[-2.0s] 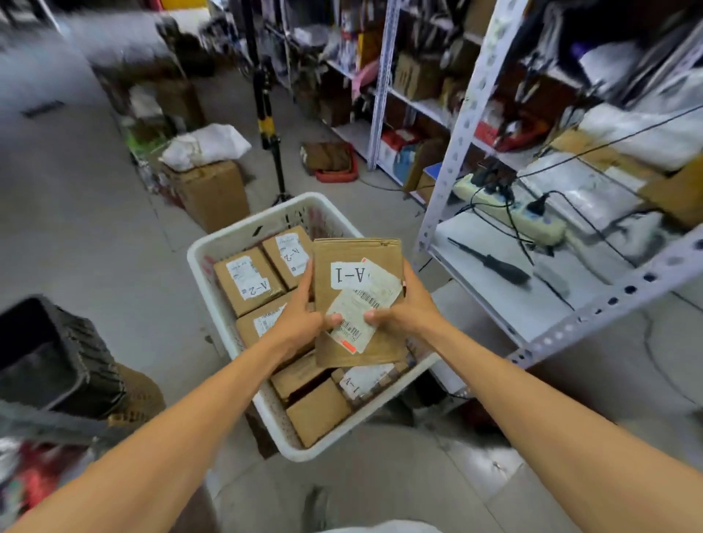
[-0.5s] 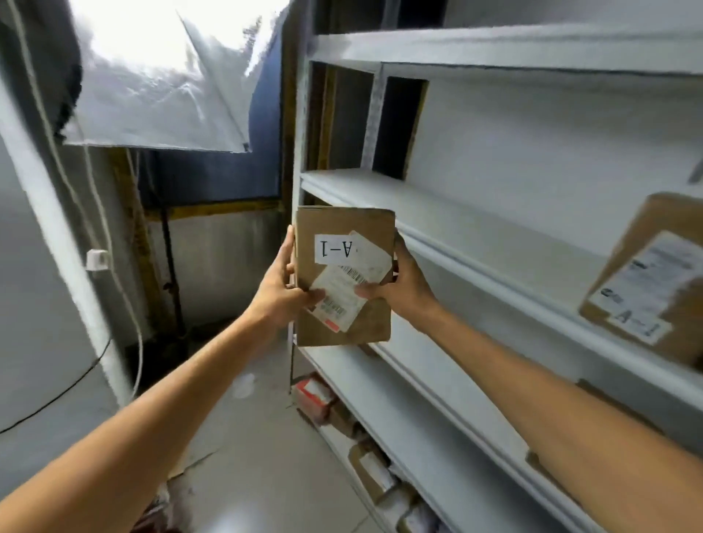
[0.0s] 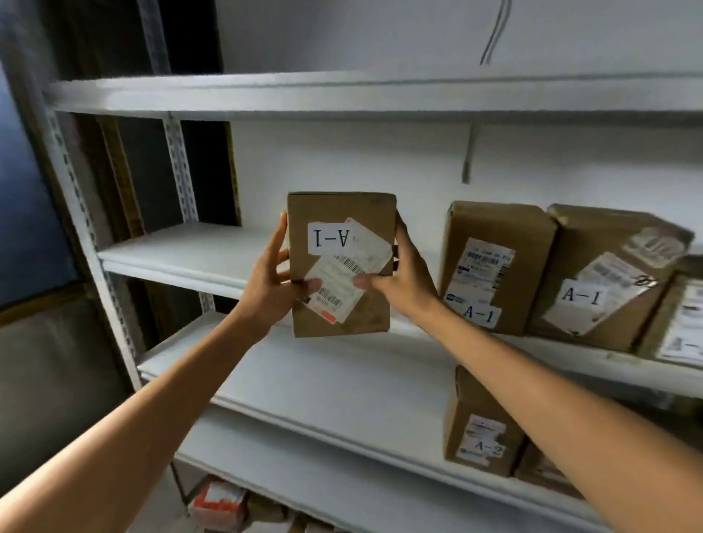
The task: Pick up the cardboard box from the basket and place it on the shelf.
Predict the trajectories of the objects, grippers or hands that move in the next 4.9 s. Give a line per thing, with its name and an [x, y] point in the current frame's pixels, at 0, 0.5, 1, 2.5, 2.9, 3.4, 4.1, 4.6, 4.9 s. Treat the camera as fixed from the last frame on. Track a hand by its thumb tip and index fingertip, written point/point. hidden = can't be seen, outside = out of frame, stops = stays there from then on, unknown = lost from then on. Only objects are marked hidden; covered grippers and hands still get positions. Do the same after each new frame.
brown cardboard box labeled A-1: [342, 264] [383, 243] [373, 235] hidden hidden hidden hidden hidden hidden
left hand: [313, 286]/[287, 215] [354, 277]/[351, 226] [362, 272]/[358, 239] outside unknown
right hand: [354, 281]/[385, 213] [389, 276]/[428, 224] [386, 254]/[390, 211] outside unknown

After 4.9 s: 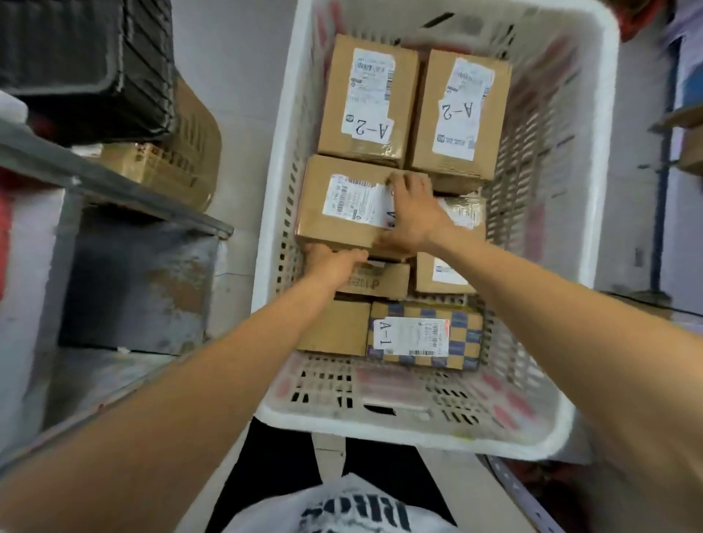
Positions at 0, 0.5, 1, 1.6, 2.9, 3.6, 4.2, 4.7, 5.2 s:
brown A-2 cardboard box with barcode label: [357, 206] [365, 222] [384, 226] [461, 216] outside hidden outside hidden hidden
left hand: [372, 252]/[336, 241] [379, 254]/[324, 240] [385, 264]/[318, 203] [425, 261]/[415, 58] outside unknown
right hand: [378, 238]/[395, 182] [380, 209]/[406, 190] [399, 247]/[421, 208] [445, 284]/[586, 168] outside unknown

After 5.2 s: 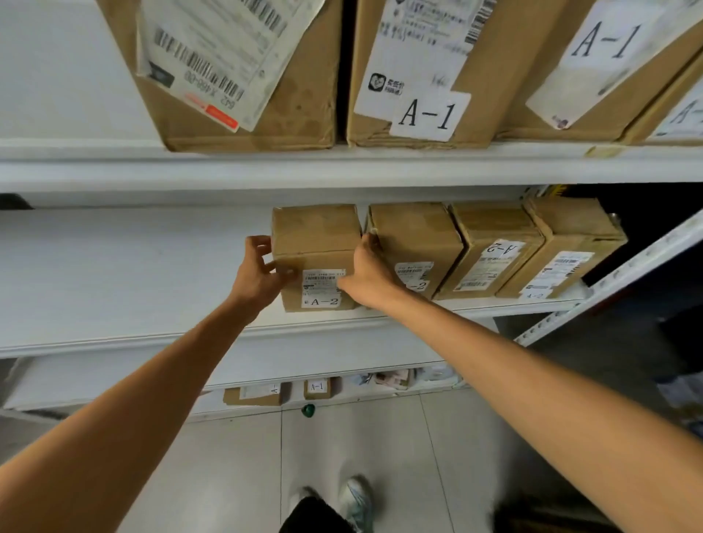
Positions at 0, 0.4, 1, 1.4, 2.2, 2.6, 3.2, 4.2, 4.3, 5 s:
brown A-2 cardboard box with barcode label: [319, 258] [317, 259] [327, 277] stops
left hand: [299, 272]/[276, 246] [284, 289]/[270, 250] outside unknown
right hand: [343, 282]/[365, 233] [328, 273]/[327, 236] outside outside unknown

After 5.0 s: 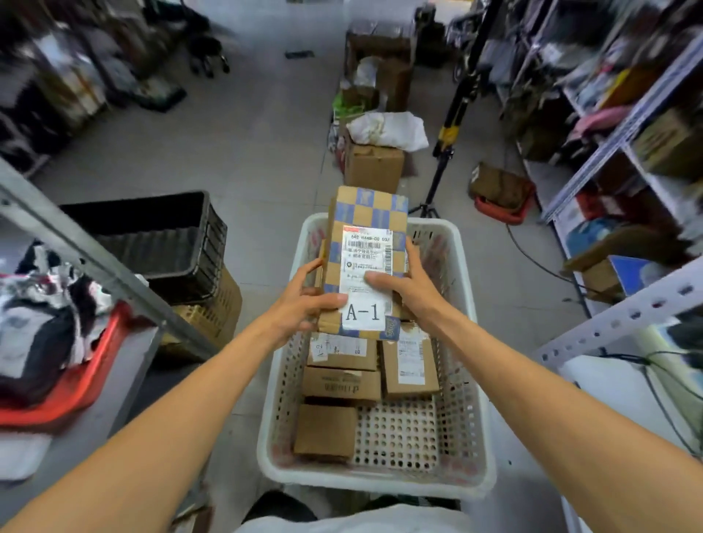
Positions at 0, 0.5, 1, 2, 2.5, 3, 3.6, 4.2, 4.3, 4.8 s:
blue checkered cardboard box labeled A-1: [364, 263] [351, 315] outside hidden hidden hidden hidden hidden hidden hidden
left hand: [347, 304]/[325, 262] [291, 305]/[295, 302] [316, 458]/[325, 429] unknown
right hand: [364, 284]/[393, 240] [351, 335]/[413, 273] outside/[512, 497] unknown

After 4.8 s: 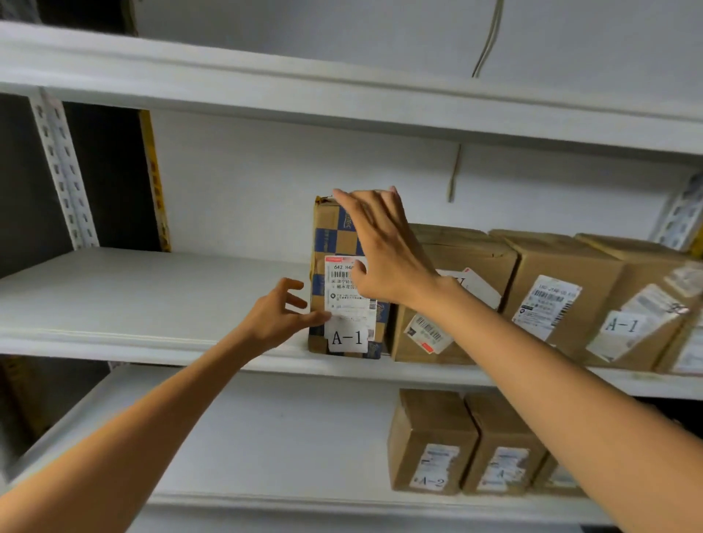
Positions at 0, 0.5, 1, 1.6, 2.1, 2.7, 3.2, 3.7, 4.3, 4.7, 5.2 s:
left hand: [328, 312]/[304, 284] [57, 469]/[39, 433] unknown
right hand: [357, 263]/[342, 192] [128, 439]/[106, 416] outside unknown

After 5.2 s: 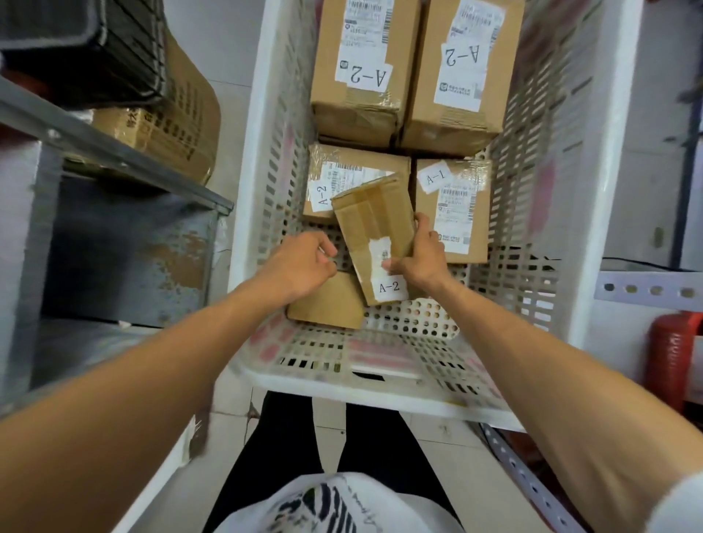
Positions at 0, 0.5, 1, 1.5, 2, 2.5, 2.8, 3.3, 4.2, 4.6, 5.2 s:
slim A-2 cardboard box with yellow tape: [377, 240] [412, 183] [603, 168] hidden hidden hidden hidden hidden outside outside outside
left hand: [331, 262]/[335, 255] [377, 212]/[351, 142] [485, 205]/[499, 5] unknown
right hand: [380, 263]/[413, 217] [426, 218]/[449, 162] [577, 270]/[700, 155] outside outside unknown

